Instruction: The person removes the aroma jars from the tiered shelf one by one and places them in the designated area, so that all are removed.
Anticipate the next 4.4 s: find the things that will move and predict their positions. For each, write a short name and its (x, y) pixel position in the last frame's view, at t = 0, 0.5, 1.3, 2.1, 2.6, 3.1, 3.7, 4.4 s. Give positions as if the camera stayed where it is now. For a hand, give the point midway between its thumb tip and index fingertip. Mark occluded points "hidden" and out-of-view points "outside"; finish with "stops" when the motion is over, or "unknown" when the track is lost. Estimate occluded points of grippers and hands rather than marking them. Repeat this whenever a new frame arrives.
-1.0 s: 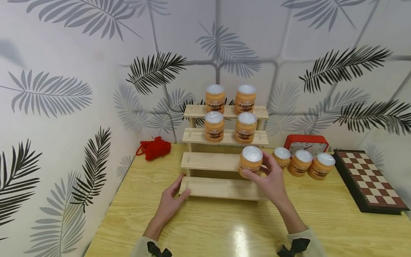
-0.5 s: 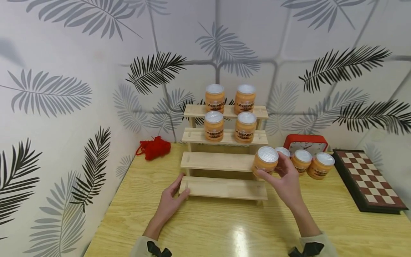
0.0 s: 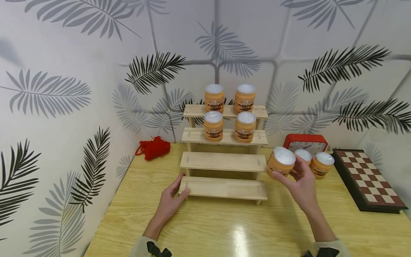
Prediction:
orange aroma jar with silver lid: (281, 162) (285, 171) (282, 176) stops
right hand: (277, 160) (281, 166) (278, 172) (278, 172) (280, 169) (288, 163) (279, 156) (264, 141)

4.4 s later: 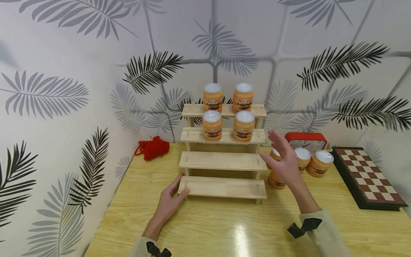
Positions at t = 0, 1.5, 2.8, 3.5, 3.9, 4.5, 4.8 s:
orange aroma jar with silver lid: (243, 126) (244, 126) (246, 126) (255, 132) (265, 138) (289, 152) (303, 157)
right hand: (263, 140) (241, 124) (242, 125) (251, 130) (261, 136) (283, 150) (295, 155)

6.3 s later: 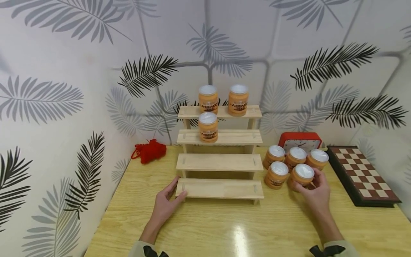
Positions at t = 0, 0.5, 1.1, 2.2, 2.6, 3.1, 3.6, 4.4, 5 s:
right hand: (295, 172) (295, 172) (295, 172) (295, 159) (272, 150) (245, 139) (226, 131) (208, 126) (208, 125)

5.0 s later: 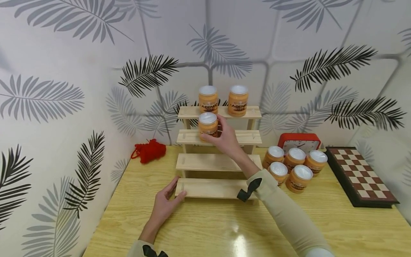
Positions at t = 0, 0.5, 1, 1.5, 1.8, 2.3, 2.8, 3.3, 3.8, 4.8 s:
orange aroma jar with silver lid: (208, 126) (208, 127) (211, 128) (219, 133) (228, 138) (251, 149) (273, 155) (303, 160) (327, 164) (324, 179)
right hand: (208, 125) (207, 125) (210, 127) (218, 131) (226, 135) (247, 145) (268, 151) (295, 156) (318, 159) (317, 173)

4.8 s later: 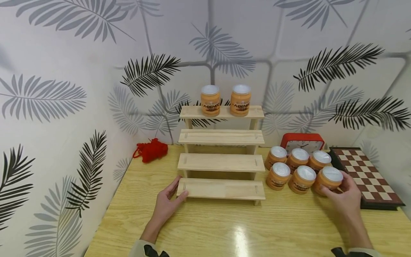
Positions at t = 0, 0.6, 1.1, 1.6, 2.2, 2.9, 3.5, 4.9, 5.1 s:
right hand: (320, 174) (319, 175) (323, 166) (318, 155) (294, 140) (267, 122) (249, 106) (240, 101) (242, 103)

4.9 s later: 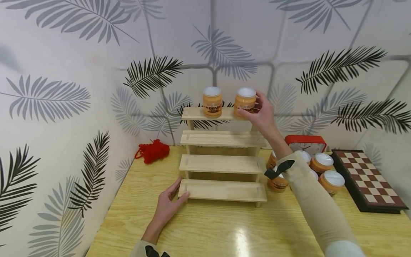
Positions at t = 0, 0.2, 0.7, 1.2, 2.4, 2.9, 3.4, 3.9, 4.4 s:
orange aroma jar with silver lid: (245, 103) (247, 105) (256, 114) (264, 129) (290, 183) (289, 194) (288, 197) stops
right hand: (242, 103) (244, 105) (253, 113) (260, 128) (284, 179) (284, 189) (283, 191) stops

